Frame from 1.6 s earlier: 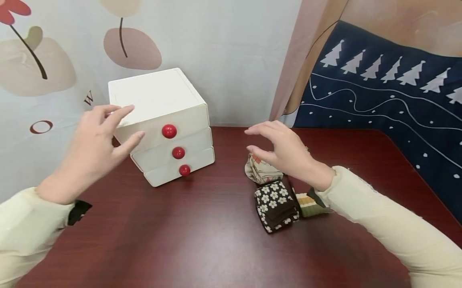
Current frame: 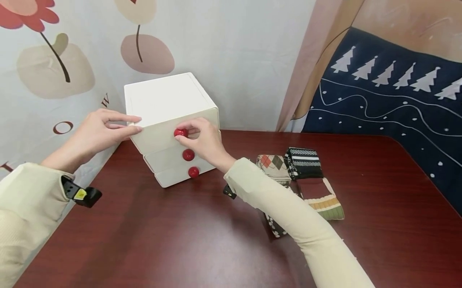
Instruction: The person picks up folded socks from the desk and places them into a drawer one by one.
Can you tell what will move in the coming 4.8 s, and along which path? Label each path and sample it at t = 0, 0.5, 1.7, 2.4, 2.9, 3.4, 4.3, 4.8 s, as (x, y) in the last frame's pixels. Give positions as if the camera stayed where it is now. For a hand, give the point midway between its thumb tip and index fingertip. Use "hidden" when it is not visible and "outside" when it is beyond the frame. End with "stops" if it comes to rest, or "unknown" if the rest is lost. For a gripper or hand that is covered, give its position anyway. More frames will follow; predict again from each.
white drawer with red knob: (178, 134) (181, 140) (199, 182) (200, 187) stops
right hand: (169, 134) (174, 140) (194, 189) (214, 189) (304, 172) (316, 183) (315, 185) (316, 188)

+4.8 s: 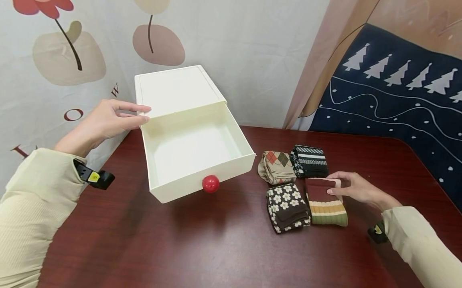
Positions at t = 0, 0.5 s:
right hand: (322, 187) (332, 184)

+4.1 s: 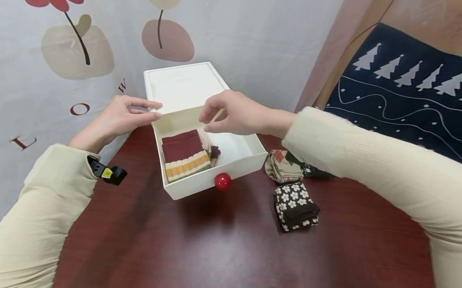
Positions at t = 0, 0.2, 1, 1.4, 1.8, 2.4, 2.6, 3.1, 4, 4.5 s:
brown socks with white flowers: (296, 206) (296, 206) (296, 206) (296, 206) (296, 206) (296, 206) (296, 207) (297, 209) (301, 201) (307, 175)
right hand: (198, 127) (225, 125) (295, 171) (295, 185) (291, 189) (291, 191) (291, 194) (293, 196) (302, 186) (310, 157)

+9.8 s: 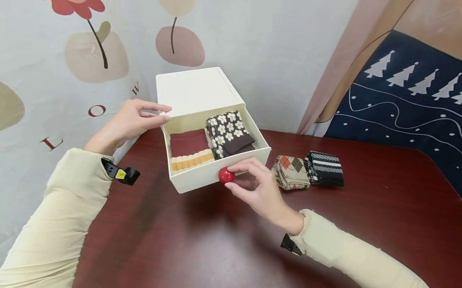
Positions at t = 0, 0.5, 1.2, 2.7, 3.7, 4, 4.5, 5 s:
white drawer with red knob: (223, 172) (212, 148) (208, 127) stops
white drawer with red knob: hidden (210, 166) (210, 166) (216, 174) (223, 197) stops
right hand: (220, 179) (209, 152) (203, 128) (214, 177) (233, 209) (283, 181) (324, 151) (323, 153)

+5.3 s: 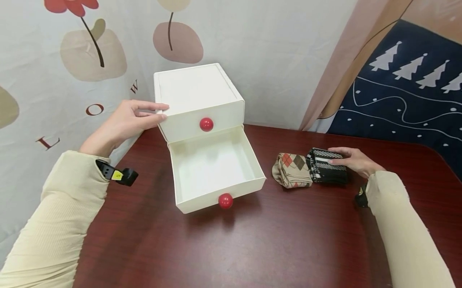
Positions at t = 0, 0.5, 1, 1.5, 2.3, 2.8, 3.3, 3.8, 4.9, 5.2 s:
black socks with white stripes: (328, 166) (328, 168) (328, 168) (328, 169) (332, 164) (310, 154) (252, 144) (212, 155) (205, 170) (206, 170)
right hand: (323, 155) (323, 158) (322, 160) (323, 159) (329, 152) (312, 137) (256, 125) (211, 139) (206, 153) (208, 149)

